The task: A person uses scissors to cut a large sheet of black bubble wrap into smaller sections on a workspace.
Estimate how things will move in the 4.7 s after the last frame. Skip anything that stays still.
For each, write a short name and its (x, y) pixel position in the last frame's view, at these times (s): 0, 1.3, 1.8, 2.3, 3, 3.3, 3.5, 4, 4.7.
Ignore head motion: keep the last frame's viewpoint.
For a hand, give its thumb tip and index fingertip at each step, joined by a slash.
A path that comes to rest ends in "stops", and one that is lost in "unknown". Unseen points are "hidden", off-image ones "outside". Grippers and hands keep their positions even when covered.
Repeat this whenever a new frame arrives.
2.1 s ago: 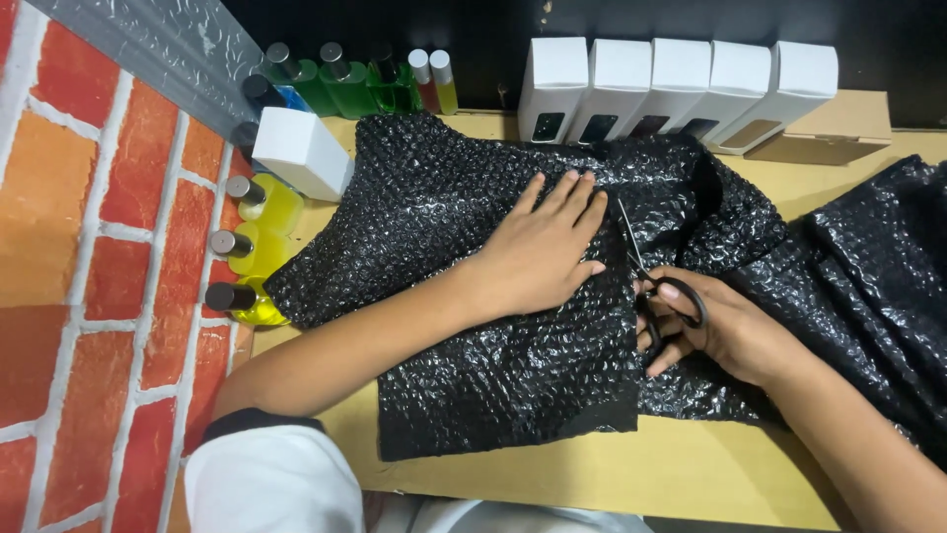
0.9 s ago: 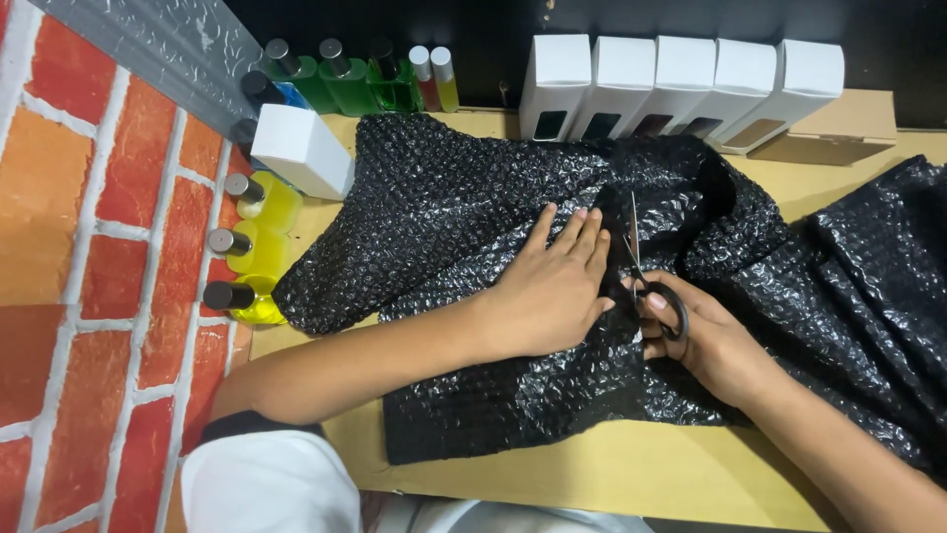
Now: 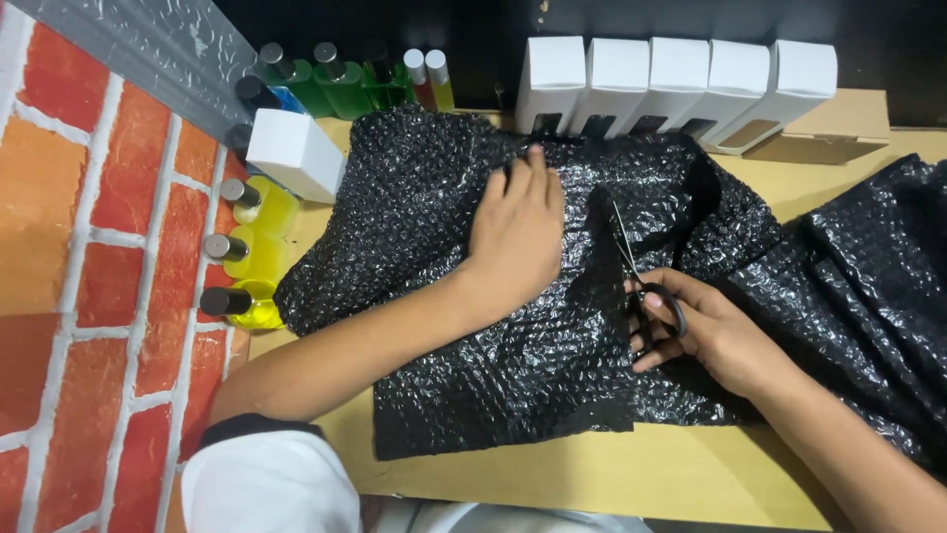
black-handled scissors: (638, 284) (633, 287) (631, 294) (621, 310) (613, 300) (611, 302) (610, 304) (613, 300) (613, 289)
black bubble wrap sheet: (589, 298) (583, 307) (579, 312) (563, 322) (566, 315) (564, 311) (565, 313) (565, 306) (564, 305)
left hand: (541, 233)/(551, 176) (595, 232)/(580, 161) (568, 175)/(570, 180) (563, 153)/(569, 164) (566, 146)/(571, 155) (563, 150)/(568, 157) (560, 139)/(560, 156) (585, 182)/(605, 158) (596, 206)/(619, 154)
right hand: (642, 293)/(618, 295) (638, 299)/(614, 298) (634, 316)/(605, 297) (627, 343)/(595, 331) (621, 334)/(591, 316) (614, 340)/(590, 320) (611, 345)/(591, 320) (611, 343)/(594, 321) (620, 328)/(590, 308)

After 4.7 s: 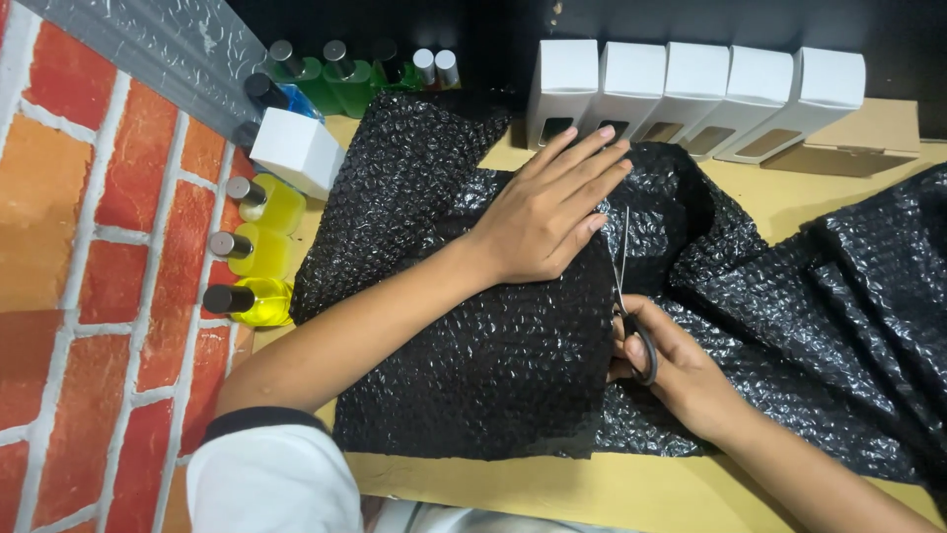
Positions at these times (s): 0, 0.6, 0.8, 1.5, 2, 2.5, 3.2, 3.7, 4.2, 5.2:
black-handled scissors: (620, 301) (619, 297) (619, 296) (617, 299) (615, 299) (615, 298) (628, 269) (629, 285) (643, 297) (637, 307)
black bubble wrap sheet: (570, 315) (571, 312) (570, 313) (570, 314) (569, 313) (571, 314) (587, 296) (581, 294) (578, 298) (574, 298)
left hand: (606, 216)/(631, 165) (605, 217)/(634, 157) (604, 216)/(634, 156) (604, 216)/(633, 155) (604, 217)/(634, 155) (602, 214)/(631, 153) (601, 216)/(614, 174) (596, 219)/(607, 171) (609, 267)/(612, 176) (591, 300)/(601, 179)
right hand: (626, 341)/(596, 319) (622, 341)/(596, 309) (622, 340)/(595, 306) (615, 341)/(597, 309) (616, 344)/(600, 311) (612, 342)/(598, 309) (622, 295)/(603, 277) (657, 308)/(608, 302) (669, 315)/(623, 321) (650, 325)/(621, 325)

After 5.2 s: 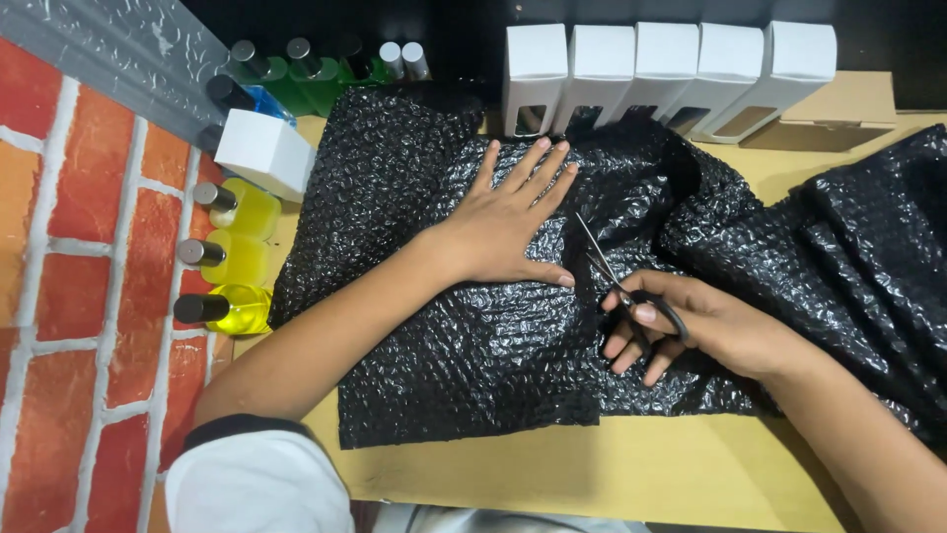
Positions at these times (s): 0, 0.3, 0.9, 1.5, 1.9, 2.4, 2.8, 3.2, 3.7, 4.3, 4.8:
black-handled scissors: (620, 292) (619, 291) (618, 289) (694, 237) (668, 267) (676, 251) (656, 284) (650, 290) (643, 307) (625, 297) (615, 293)
left hand: (574, 287)/(577, 164) (574, 286)/(577, 163) (575, 286)/(578, 163) (572, 292)/(580, 169) (588, 296)/(596, 183) (580, 305)/(587, 181) (577, 307)/(587, 180) (578, 309)/(584, 177) (580, 313)/(582, 174) (583, 312)/(581, 175) (588, 298)/(584, 163)
right hand: (633, 309)/(606, 312) (630, 307)/(605, 312) (628, 305)/(603, 309) (689, 290)/(662, 268) (662, 313)/(648, 268) (678, 291)/(658, 273) (688, 308)/(631, 303) (667, 295)/(638, 318) (655, 313)/(631, 336) (639, 309)/(606, 315) (621, 315)/(596, 314)

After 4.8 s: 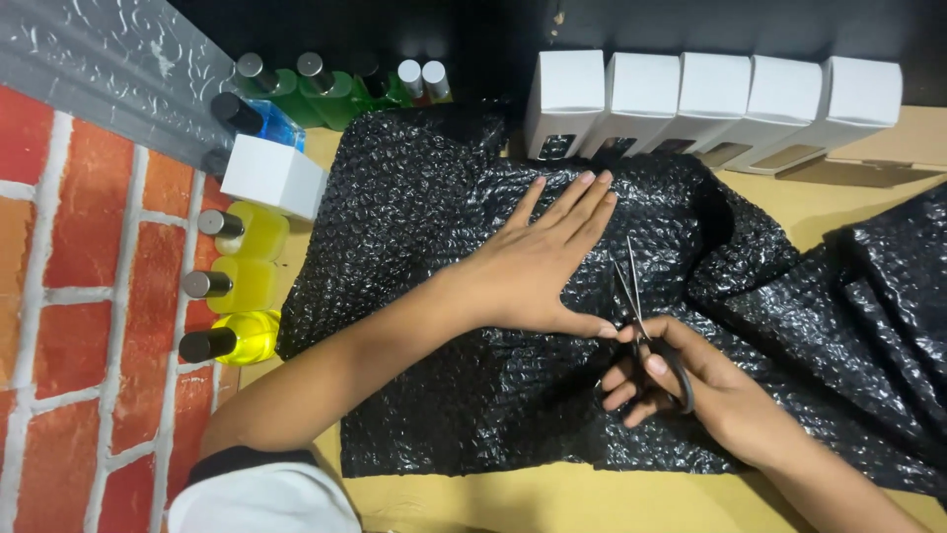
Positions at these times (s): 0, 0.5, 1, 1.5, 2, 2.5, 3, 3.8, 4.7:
black-handled scissors: (641, 329) (639, 318) (636, 317) (634, 308) (634, 311) (633, 315) (643, 315) (652, 327) (643, 316)
black bubble wrap sheet: (568, 326) (569, 322) (570, 322) (570, 322) (564, 320) (580, 329) (584, 343) (593, 332) (591, 331)
left hand: (614, 336)/(616, 193) (606, 285)/(614, 204) (599, 286)/(588, 254) (621, 374)/(586, 317) (589, 333)/(575, 325) (602, 381)/(590, 371) (622, 424)/(601, 384) (590, 209)/(595, 163) (596, 218)/(602, 165)
right hand: (647, 354)/(618, 348) (643, 347)/(617, 327) (640, 344)/(618, 329) (649, 330)/(610, 316) (644, 332)/(609, 325) (637, 335)/(610, 326) (649, 351)/(628, 326) (655, 363)/(631, 345) (642, 353)/(624, 322)

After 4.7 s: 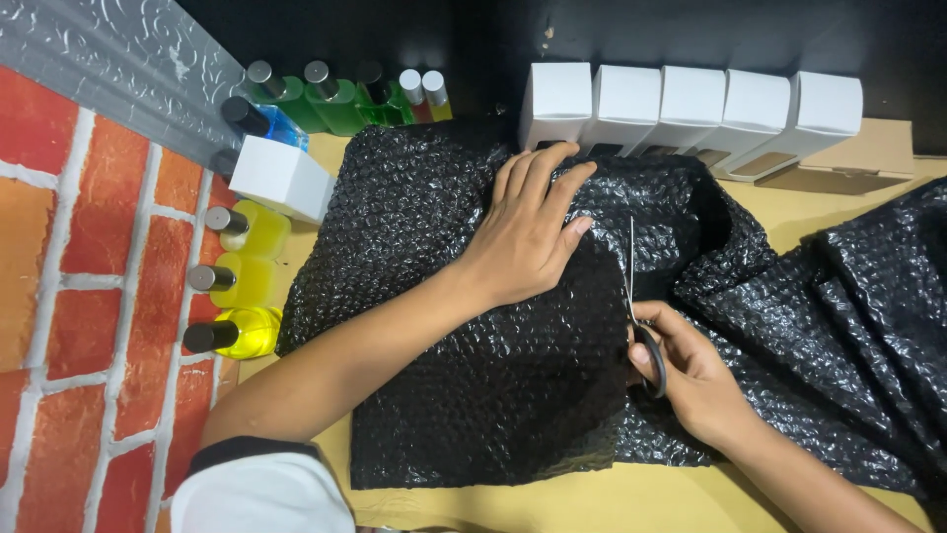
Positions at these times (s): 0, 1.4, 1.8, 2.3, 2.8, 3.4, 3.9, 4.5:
black-handled scissors: (632, 315) (631, 314) (631, 314) (632, 313) (630, 314) (631, 314) (678, 334) (679, 310)
left hand: (586, 219)/(592, 170) (586, 222)/(592, 169) (586, 223)/(591, 171) (588, 222)/(591, 171) (588, 221)/(592, 170) (588, 223)/(591, 171) (588, 223)/(591, 170) (601, 274)/(608, 211)
right hand: (631, 351)/(614, 322) (632, 348)/(614, 327) (632, 349)/(613, 325) (632, 349)/(614, 326) (631, 350)/(613, 327) (631, 349)/(613, 329) (696, 363)/(654, 353) (667, 358)/(679, 309)

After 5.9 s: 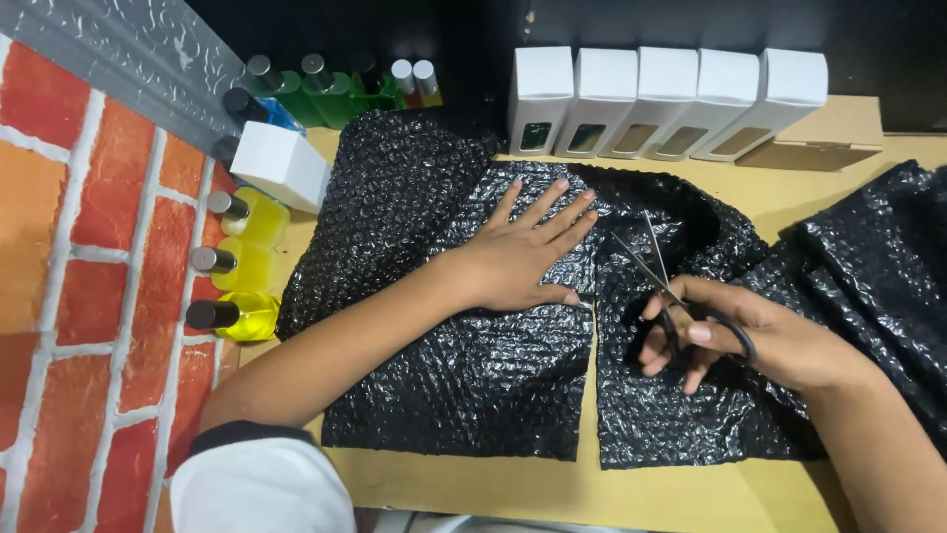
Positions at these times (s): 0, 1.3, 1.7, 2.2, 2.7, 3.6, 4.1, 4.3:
black-handled scissors: (670, 295) (636, 292) (632, 294) (635, 298) (642, 296) (636, 290) (631, 289) (627, 296)
black bubble wrap sheet: (556, 318) (559, 311) (559, 306) (568, 313) (568, 315) (568, 305) stops
left hand: (578, 302)/(598, 213) (581, 297)/(591, 241) (558, 263)/(583, 247) (572, 283)/(593, 273) (595, 299)/(597, 279) (562, 174)/(568, 133) (586, 204)/(599, 152) (578, 163)/(571, 123)
right hand: (681, 328)/(642, 318) (654, 306)/(614, 313) (646, 309)/(608, 317) (647, 324)/(605, 321) (658, 330)/(609, 308) (648, 330)/(611, 310) (637, 338)/(599, 284) (627, 346)/(599, 291)

